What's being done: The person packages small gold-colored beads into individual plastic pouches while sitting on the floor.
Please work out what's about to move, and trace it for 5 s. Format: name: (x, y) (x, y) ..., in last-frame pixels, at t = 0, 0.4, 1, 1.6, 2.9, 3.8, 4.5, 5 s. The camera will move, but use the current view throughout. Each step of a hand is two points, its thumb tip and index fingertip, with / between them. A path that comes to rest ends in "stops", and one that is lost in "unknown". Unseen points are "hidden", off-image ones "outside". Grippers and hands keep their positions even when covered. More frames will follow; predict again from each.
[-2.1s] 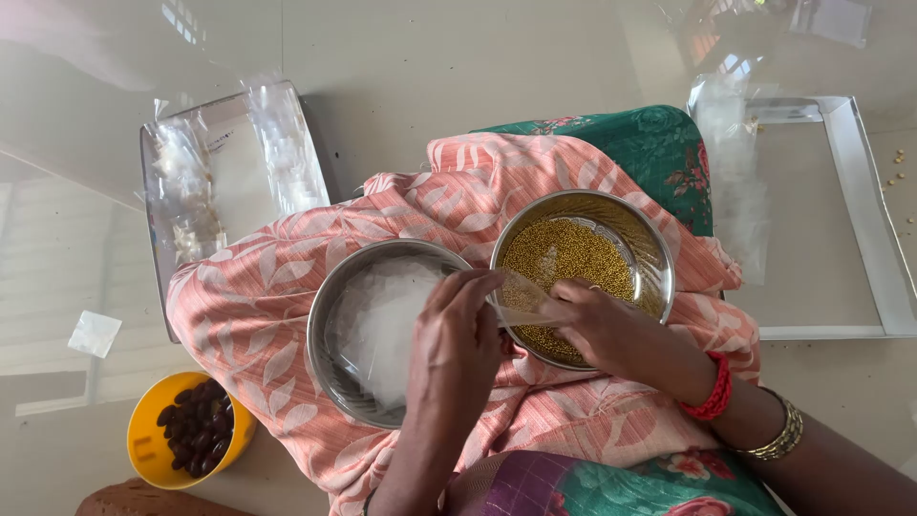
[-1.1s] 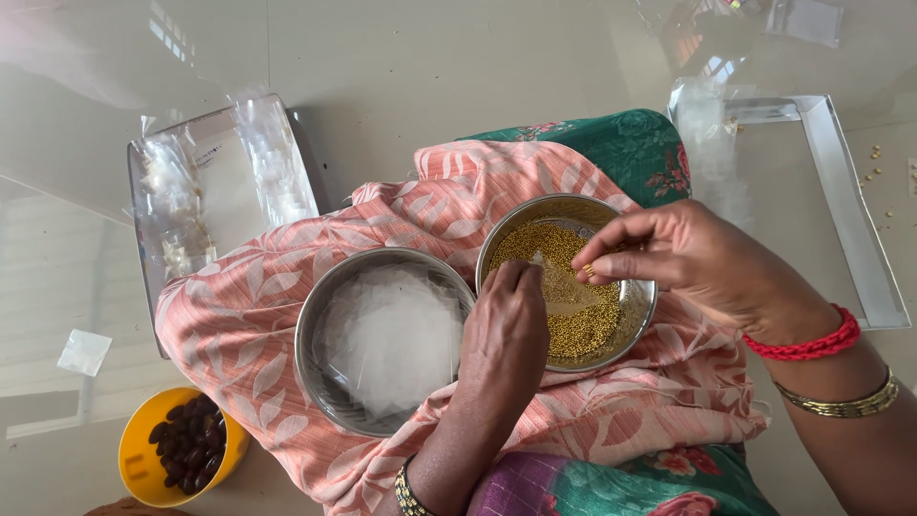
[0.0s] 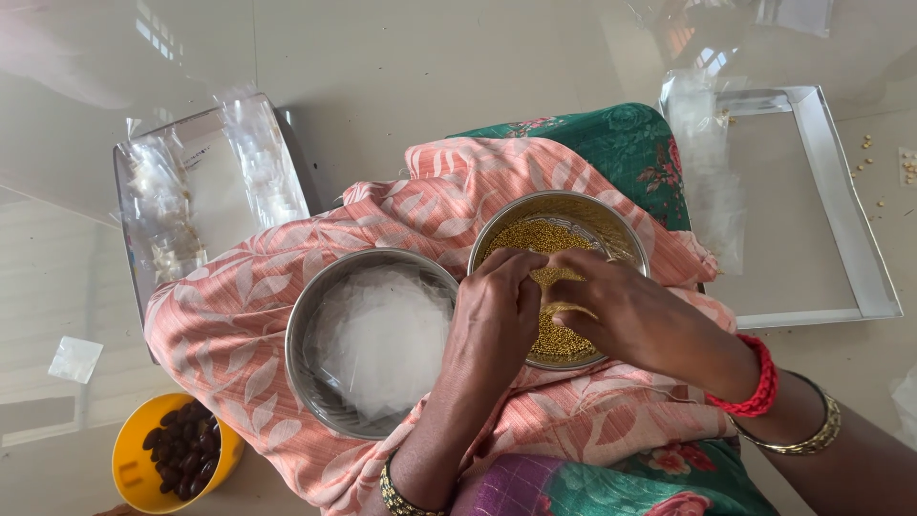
small clear plastic pouch: (555, 287) (669, 196) (727, 265) (721, 258) stops
small clear plastic pouch: hidden hidden hidden hidden (479, 332) (479, 292) (502, 271) (486, 293)
left hand: (528, 278)/(545, 258) (502, 270)/(489, 227) (447, 303)/(446, 270) (421, 317)/(414, 290) (445, 323)/(436, 291) (421, 324)/(429, 317) (379, 331)/(341, 310) (446, 314)/(458, 317)
right hand: (559, 319)/(554, 297) (671, 232)/(657, 192) (742, 284)/(732, 278) (743, 250)/(742, 226) (511, 323)/(488, 301) (502, 259)/(484, 263) (546, 235)/(537, 227) (520, 280)/(511, 260)

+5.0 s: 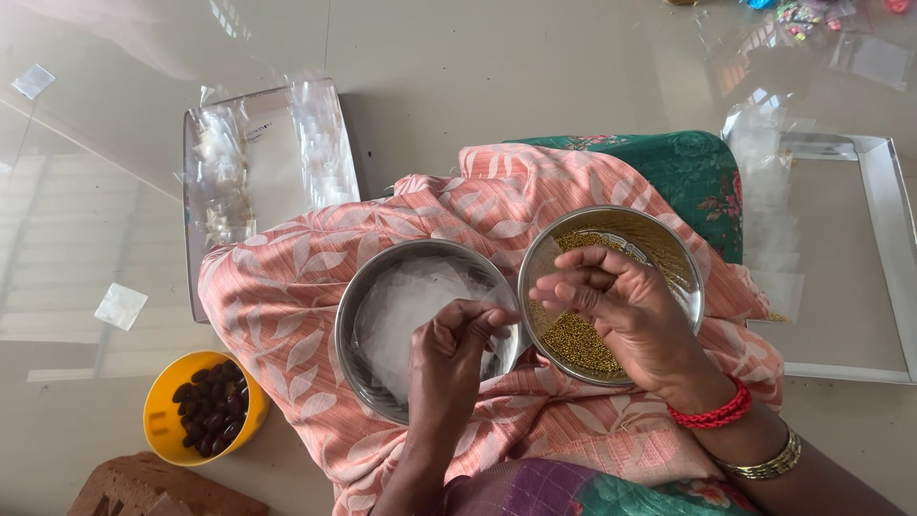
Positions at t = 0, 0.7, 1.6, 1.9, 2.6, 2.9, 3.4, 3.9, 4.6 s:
small clear plastic pouch: (536, 297) (535, 318) (511, 309) (539, 327) (561, 322) (580, 311) (602, 313) (611, 318) (580, 285)
left hand: (494, 312)/(505, 316) (511, 320)/(501, 331) (513, 329)/(510, 304) (496, 334)/(511, 298) (524, 329)/(540, 294) (545, 317)/(557, 283) (552, 320)/(569, 284) (575, 320)/(587, 293) (547, 289)/(550, 261)
right hand: (573, 287)/(564, 267) (554, 352)/(555, 307) (535, 382)/(523, 351) (573, 327)/(558, 307) (580, 325)/(574, 301) (621, 281)/(601, 280) (661, 277)/(626, 280) (626, 308)/(602, 292) (601, 341)/(595, 319)

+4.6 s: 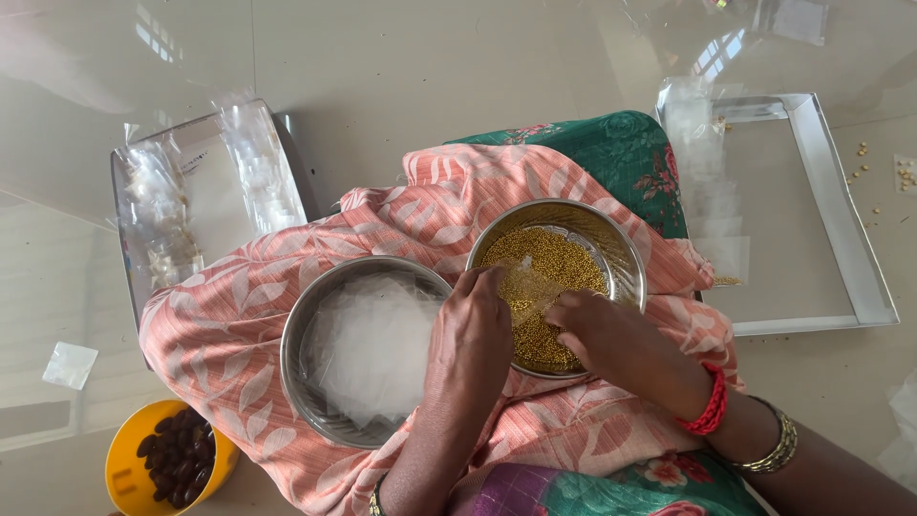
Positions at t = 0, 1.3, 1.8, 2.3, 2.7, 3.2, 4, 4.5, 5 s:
small clear plastic pouch: (527, 291) (573, 312) (909, 152) (741, 274) (733, 297) stops
left hand: (498, 296)/(499, 267) (535, 306)/(543, 285) (533, 296)/(525, 256) (436, 324)/(437, 292) (410, 344)/(386, 312) (392, 340)/(381, 333) (493, 339)/(522, 338) (519, 354)/(497, 299) (482, 330)/(491, 335)
right hand: (563, 339)/(556, 318) (580, 360)/(566, 312) (742, 220)/(732, 200) (748, 288)/(741, 285) (757, 254)/(749, 242) (710, 241)/(702, 228) (525, 320)/(506, 296) (540, 313)/(536, 302) (551, 315)/(541, 298)

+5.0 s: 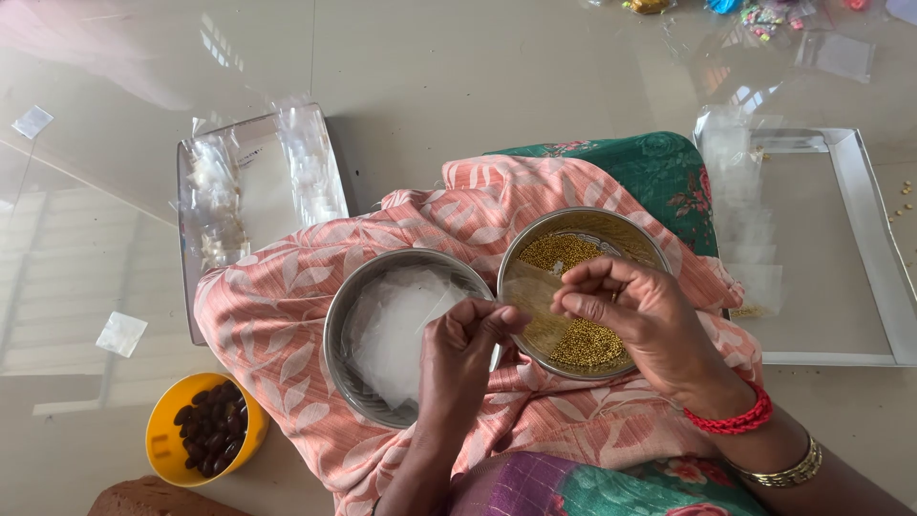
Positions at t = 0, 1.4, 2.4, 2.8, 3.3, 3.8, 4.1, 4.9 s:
small clear plastic pouch: (534, 302) (515, 294) (539, 323) (544, 332) (555, 322) (551, 331) (540, 318) (552, 317)
left hand: (510, 310)/(518, 317) (531, 305)/(515, 329) (523, 320)/(519, 299) (529, 321)/(520, 325) (543, 330)/(547, 304) (533, 333)/(547, 316) (520, 317)/(532, 289) (532, 315)/(544, 290)
right hand: (576, 299)/(567, 284) (546, 335)/(540, 288) (538, 350)/(532, 295) (540, 356)/(530, 292) (569, 327)/(559, 288) (562, 316)/(553, 289) (580, 329)/(570, 303) (575, 348)/(566, 331)

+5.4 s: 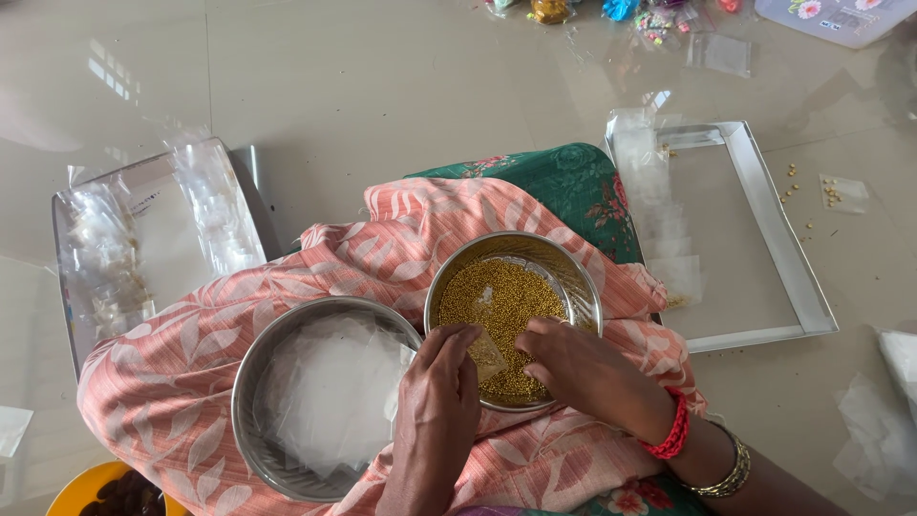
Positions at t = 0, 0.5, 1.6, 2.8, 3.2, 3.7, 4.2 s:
small clear plastic pouch: (486, 355) (487, 356) (489, 359) (493, 355) (505, 363) (516, 362) (520, 365)
left hand: (467, 357)/(477, 328) (467, 358)/(477, 331) (470, 360)/(479, 335) (477, 359)/(485, 331) (489, 359)/(496, 330) (498, 358)/(505, 333) (501, 360)/(507, 337)
right hand: (530, 371)/(524, 345) (531, 367)/(521, 351) (528, 352)/(523, 345) (551, 311)/(534, 312) (527, 337)/(507, 336) (527, 345)/(506, 342) (526, 350)/(504, 344)

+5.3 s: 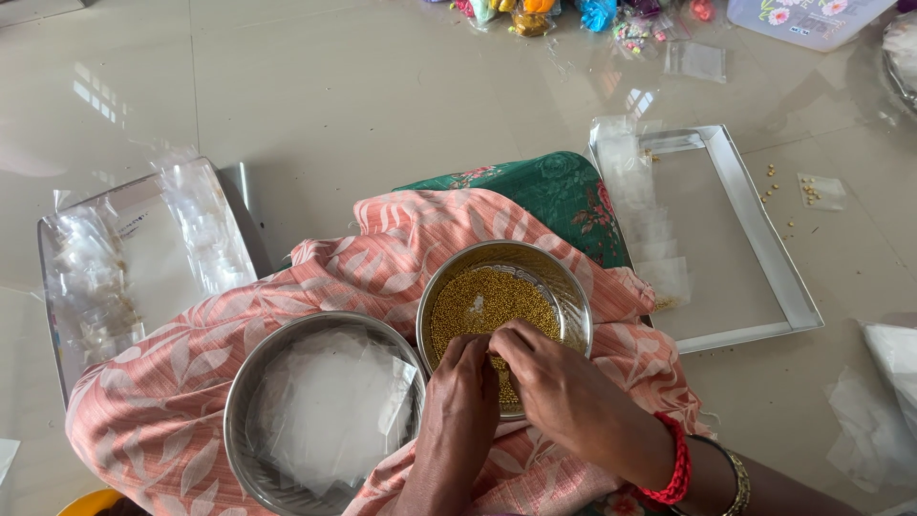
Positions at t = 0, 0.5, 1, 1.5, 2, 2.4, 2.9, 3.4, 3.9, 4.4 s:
small clear plastic pouch: (503, 373) (503, 365) (514, 334) (708, 282) (678, 294) (666, 289) stops
small clear plastic pouch: hidden hidden hidden hidden hidden hidden hidden (381, 391) (477, 365) (484, 370)
left hand: (490, 365)/(490, 340) (478, 358)/(487, 336) (484, 342)/(489, 316) (479, 351)/(474, 329) (468, 361)/(466, 339) (442, 365)/(442, 344) (403, 397)/(372, 359) (361, 382)/(359, 376) (463, 373)/(456, 389) (469, 368)/(467, 383)
right hand: (521, 369)/(499, 346) (523, 392)/(504, 353) (530, 359)/(536, 351) (720, 275)/(710, 269) (673, 296)/(669, 282) (653, 310)/(682, 271) (663, 278)/(687, 242) (643, 247)/(654, 215) (504, 394)/(477, 346) (509, 395)/(486, 345)

